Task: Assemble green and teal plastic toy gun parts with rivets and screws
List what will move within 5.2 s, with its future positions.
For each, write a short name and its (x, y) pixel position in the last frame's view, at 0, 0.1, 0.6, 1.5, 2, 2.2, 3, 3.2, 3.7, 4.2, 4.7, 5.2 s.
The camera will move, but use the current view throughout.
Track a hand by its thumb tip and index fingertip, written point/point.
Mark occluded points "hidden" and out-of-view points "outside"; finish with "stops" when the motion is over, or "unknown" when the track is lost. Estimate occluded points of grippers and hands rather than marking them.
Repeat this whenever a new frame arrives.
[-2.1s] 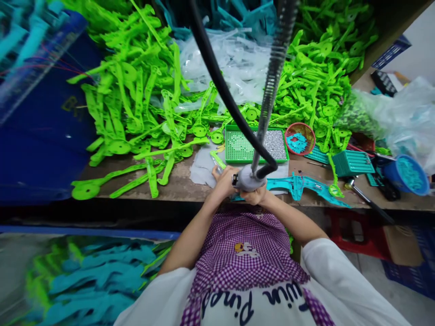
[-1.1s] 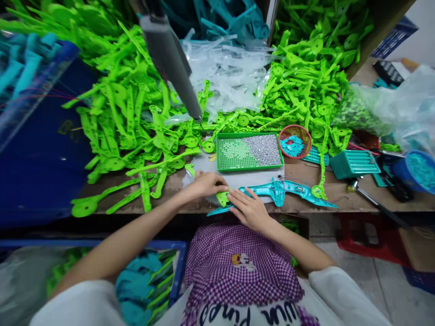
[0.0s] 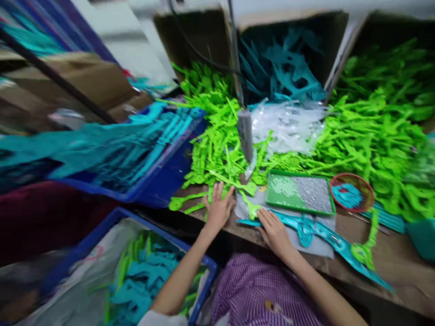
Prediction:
curved teal plastic toy body: (306, 228) (306, 228) (306, 228) (294, 226) (299, 224) (303, 222) (302, 217) (298, 215) (338, 222) stops
green plastic arm with round end: (368, 244) (368, 244) (368, 244) (368, 244) (376, 252) (370, 241) (362, 237) (362, 237) (377, 231) (365, 238) (369, 232) (376, 230)
left hand: (232, 201)/(233, 188) (228, 200)/(231, 186) (225, 200)/(229, 186) (221, 225)/(218, 216) (300, 201)/(296, 191) (305, 216)/(306, 213) (322, 222)/(322, 228) (315, 225)/(312, 230) (369, 259)/(384, 244) (352, 248)/(346, 253) (378, 234)/(366, 235) (390, 246)/(366, 231)
right hand: (258, 226)/(253, 212) (253, 221)/(249, 208) (249, 220)/(245, 208) (297, 247)/(291, 238) (349, 244)/(343, 242) (351, 245)/(348, 243) (421, 291)/(410, 294) (426, 273)/(411, 272) (369, 243)/(365, 251) (397, 249)/(376, 240) (367, 235)/(354, 243) (378, 241)/(363, 239)

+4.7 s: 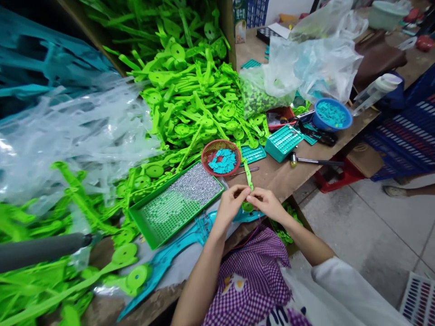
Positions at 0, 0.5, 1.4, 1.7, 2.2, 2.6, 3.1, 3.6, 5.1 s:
left hand: (251, 188)/(250, 191) (255, 199)/(246, 190) (247, 188)/(248, 190) (249, 189)/(247, 192) (245, 185)/(243, 170) (250, 187)/(249, 180) (251, 189)/(252, 185) (251, 189)/(252, 186) (252, 183)/(253, 180)
right hand: (246, 197)/(247, 206) (250, 199)/(247, 200) (249, 191)/(250, 189) (249, 190)/(250, 189) (251, 169)/(251, 170) (247, 171)/(248, 171) (247, 172)/(250, 173) (244, 173)/(249, 169) (247, 167)/(242, 168)

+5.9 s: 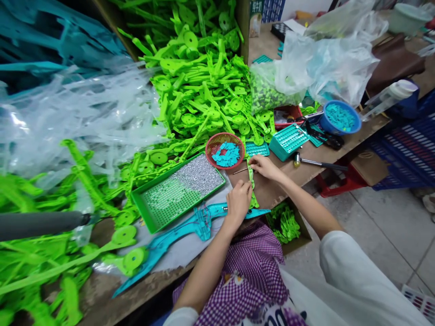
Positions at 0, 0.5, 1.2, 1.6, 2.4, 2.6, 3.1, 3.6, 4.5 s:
left hand: (248, 186)/(250, 184) (250, 184)/(252, 179) (249, 185)/(251, 183) (250, 187)/(252, 183) (244, 176)/(245, 180) (249, 184)/(249, 187) (254, 185)/(255, 186) (250, 187)/(251, 189) (244, 182)/(245, 182)

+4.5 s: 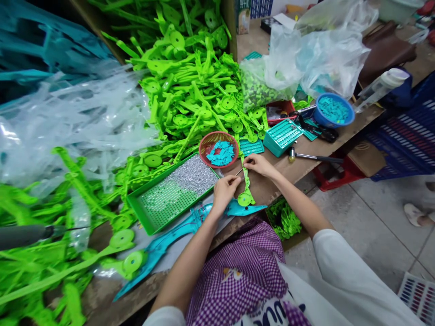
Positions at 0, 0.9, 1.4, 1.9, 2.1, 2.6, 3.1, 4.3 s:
left hand: (239, 180)/(241, 180) (248, 184)/(243, 189) (245, 182)/(245, 183) (249, 181)/(243, 182) (246, 181)/(243, 185) (247, 180)/(242, 185) (247, 181)/(243, 186) (248, 182)/(244, 178)

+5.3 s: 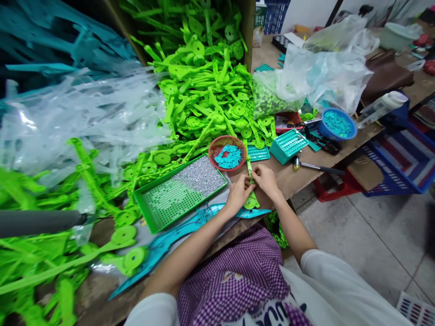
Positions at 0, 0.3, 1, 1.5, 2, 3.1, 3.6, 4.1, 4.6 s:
left hand: (253, 187)/(251, 181) (253, 186)/(252, 182) (254, 186)/(249, 181) (254, 186)/(248, 181) (254, 186)/(248, 181) (245, 196)/(253, 194) (244, 196)/(252, 192) (245, 197)/(252, 193) (240, 209)/(245, 196)
right hand: (252, 172)/(251, 174) (254, 172)/(250, 172) (258, 179)/(253, 177) (257, 176)/(249, 175) (254, 176)/(250, 175) (252, 181)/(249, 173) (251, 185)/(248, 172) (251, 184)/(248, 172) (251, 185)/(251, 184)

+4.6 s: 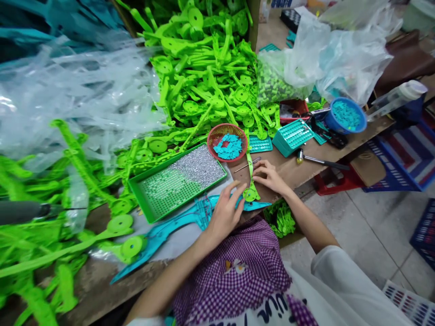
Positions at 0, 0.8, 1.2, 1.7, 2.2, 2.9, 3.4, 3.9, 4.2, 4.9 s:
left hand: (240, 202)/(245, 189) (250, 181)/(251, 182) (248, 182)/(250, 184) (248, 183)/(250, 184) (248, 182)/(249, 184) (248, 183)/(249, 185) (249, 187)/(250, 187) (241, 199)/(247, 193) (244, 195)/(249, 191) (234, 202)/(243, 197)

